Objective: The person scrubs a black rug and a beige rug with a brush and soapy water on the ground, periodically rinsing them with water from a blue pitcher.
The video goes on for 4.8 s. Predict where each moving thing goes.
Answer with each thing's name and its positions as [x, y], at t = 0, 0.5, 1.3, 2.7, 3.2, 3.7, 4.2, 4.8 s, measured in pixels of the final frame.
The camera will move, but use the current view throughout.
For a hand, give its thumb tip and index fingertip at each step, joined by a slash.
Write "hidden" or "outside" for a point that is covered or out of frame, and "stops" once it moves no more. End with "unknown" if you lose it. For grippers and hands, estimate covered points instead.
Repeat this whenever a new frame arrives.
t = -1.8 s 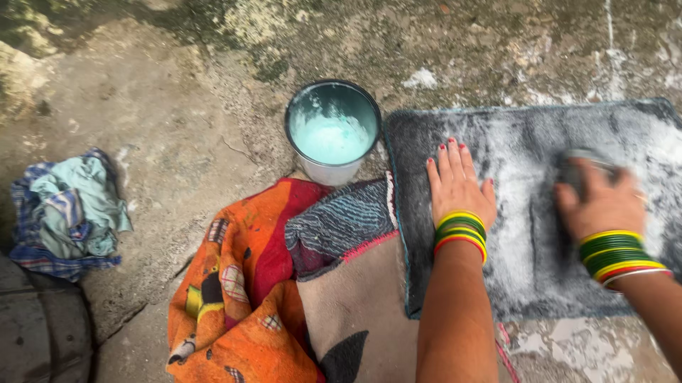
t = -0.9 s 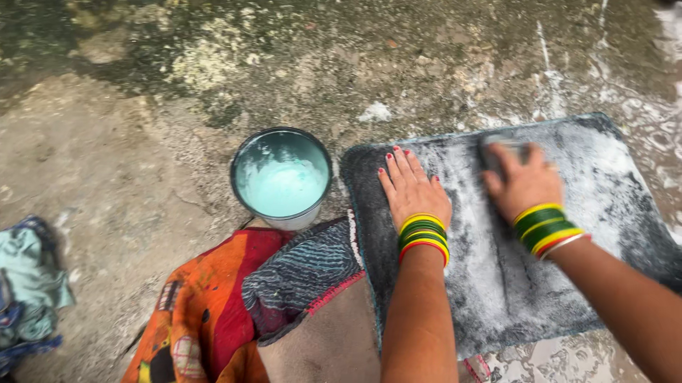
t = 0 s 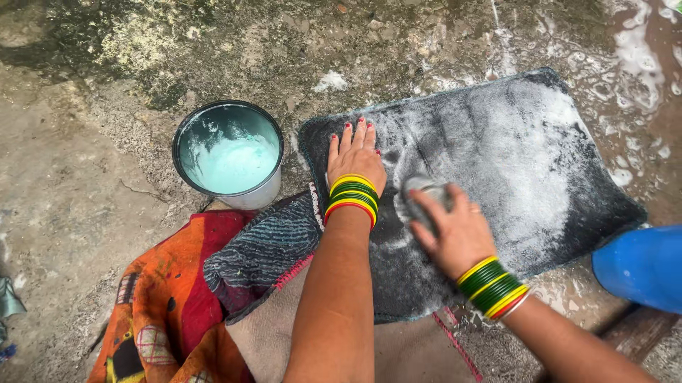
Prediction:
grey scrub brush: [426, 204] [383, 242] [366, 279] [322, 137] [310, 129] [319, 133] [312, 138] [399, 158]
left hand: [377, 152]/[368, 122] [372, 170]/[377, 155] [332, 180]/[324, 143] [422, 276]/[410, 241] [416, 273]/[403, 234] [419, 254]/[398, 218] [388, 208]/[370, 170] [385, 211]/[354, 172]
right hand: [414, 226]/[416, 190] [368, 266]/[368, 228] [350, 299]/[354, 254] [307, 156]/[306, 123] [297, 148]/[296, 118] [303, 150]/[303, 121] [303, 157]/[300, 124] [383, 181]/[380, 145]

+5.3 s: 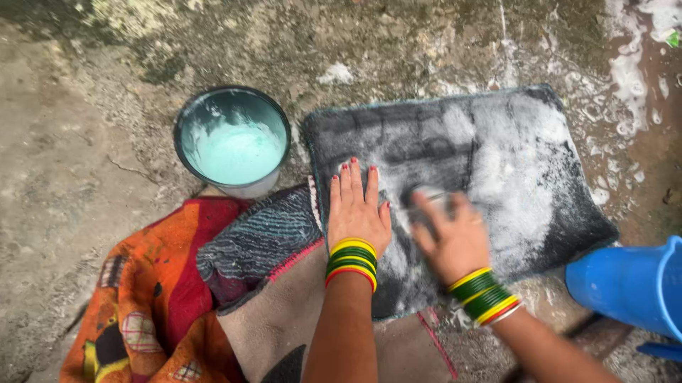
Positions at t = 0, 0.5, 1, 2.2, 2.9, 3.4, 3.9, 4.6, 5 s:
grey scrub brush: [433, 213] [447, 253] [461, 250] [494, 259] [541, 193] [525, 154] [540, 128] [525, 196] [505, 121]
black rug: [453, 197] [453, 197] [453, 197] [446, 186] [400, 199] stops
left hand: [388, 204]/[371, 165] [388, 207]/[370, 169] [387, 203]/[371, 166] [430, 268]/[425, 265] [470, 240]/[458, 198] [478, 223]/[472, 187] stops
right hand: [417, 229]/[420, 195] [432, 268]/[434, 238] [441, 264]/[449, 230] [465, 268]/[487, 232] [517, 196]/[539, 173] [498, 156]/[517, 136] [513, 131]/[531, 114] [495, 205]/[513, 177] [487, 123]/[503, 107]

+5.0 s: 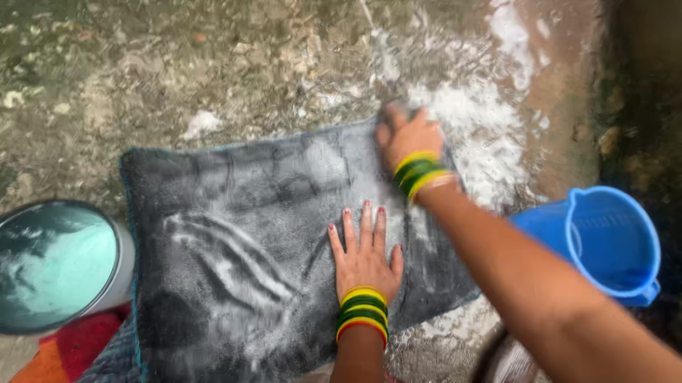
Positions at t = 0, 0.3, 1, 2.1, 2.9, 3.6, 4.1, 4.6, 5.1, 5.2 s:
grey scrub brush: [396, 126] [412, 136] [394, 141] [441, 209] [440, 280] [455, 348] stops
blue plastic pitcher: [591, 243] [591, 243] [591, 243] [591, 243] [591, 243] [603, 256] [514, 216] [429, 166] [404, 185] [389, 167]
left hand: [400, 251]/[380, 210] [400, 248]/[379, 207] [400, 248]/[379, 207] [396, 240]/[377, 201] [408, 307]/[391, 251] [439, 374]/[464, 302] [400, 233]/[401, 232] [321, 199]/[328, 217] [368, 221]/[366, 211] [353, 218]/[347, 195]
right hand: [382, 131]/[394, 108] [392, 144]/[399, 114] [381, 146]/[394, 118] [417, 215]/[428, 182] [421, 303]/[428, 259] [634, 291]/[565, 297] [500, 269]/[512, 254] [419, 233]/[411, 224] [394, 262]/[387, 252] [398, 306]/[389, 270]

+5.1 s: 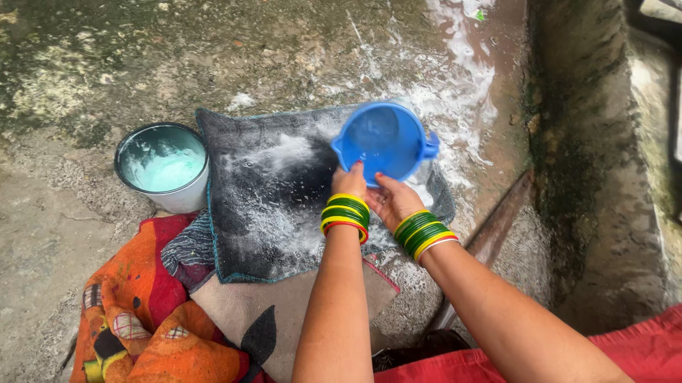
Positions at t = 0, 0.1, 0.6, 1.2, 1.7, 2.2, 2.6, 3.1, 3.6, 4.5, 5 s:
blue plastic pitcher: [382, 143] [370, 131] [378, 74] [334, 112] [358, 114] [419, 147] [470, 174] [556, 113] [501, 128] [557, 190] outside
left hand: [359, 162]/[357, 161] [349, 153]/[344, 144] [343, 113]/[322, 87] [328, 150]/[317, 142] [364, 164]/[358, 163] [410, 196]/[397, 178] [447, 203]/[443, 198] [512, 116]/[502, 119] [460, 115]/[454, 118] [530, 144]/[525, 144] unknown
right hand: [376, 175]/[372, 173] [381, 199]/[374, 180] [347, 140]/[341, 134] [353, 159]/[349, 158] [405, 165]/[402, 156] [476, 181]/[503, 157] [536, 210]/[549, 200] [617, 158]/[619, 172] [537, 166]/[538, 183] [627, 231]/[618, 246] outside

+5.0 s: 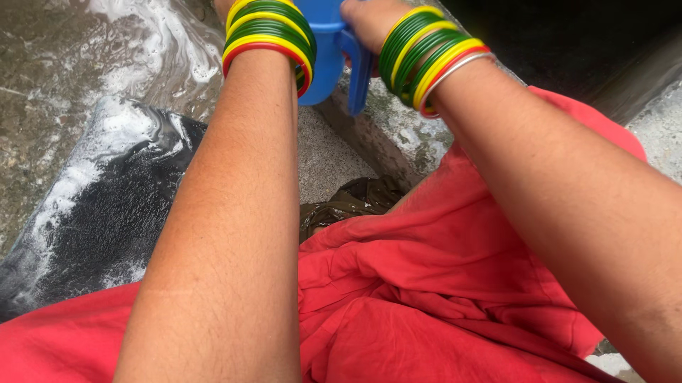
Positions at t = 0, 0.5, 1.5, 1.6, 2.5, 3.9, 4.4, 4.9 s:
blue plastic pitcher: [325, 48] outside outside outside outside [508, 8] outside outside
right hand: [346, 3]/[349, 41] outside outside outside [557, 28]/[566, 38] [535, 42]/[540, 62] outside outside

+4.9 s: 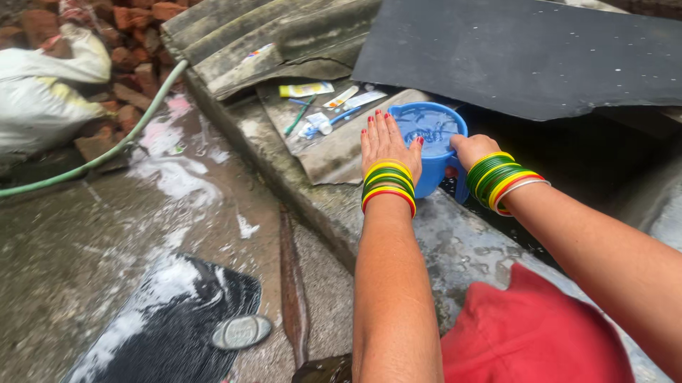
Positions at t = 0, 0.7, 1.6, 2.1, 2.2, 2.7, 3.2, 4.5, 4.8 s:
grey scrub brush: [242, 332] [242, 332] [242, 332] [242, 332] [242, 332] [242, 332] [301, 326] [226, 303] [233, 275]
blue plastic pitcher: [428, 144] [264, 229] [231, 289] [240, 279] [254, 266] [276, 238] [266, 244] stops
left hand: [419, 139]/[383, 114] [245, 224]/[200, 210] [209, 305]/[183, 306] [189, 338]/[163, 343] [191, 343]/[165, 348] [207, 354]/[177, 358] [208, 352]/[178, 350] [184, 361]/[137, 372] [188, 363]/[143, 373]
right hand: [453, 139]/[452, 159] [288, 217]/[295, 235] [252, 271]/[271, 271] [263, 263]/[278, 265] [279, 254]/[293, 260] [299, 235]/[300, 248] [242, 346]/[245, 313] [179, 336]/[159, 310] [166, 313]/[164, 290]

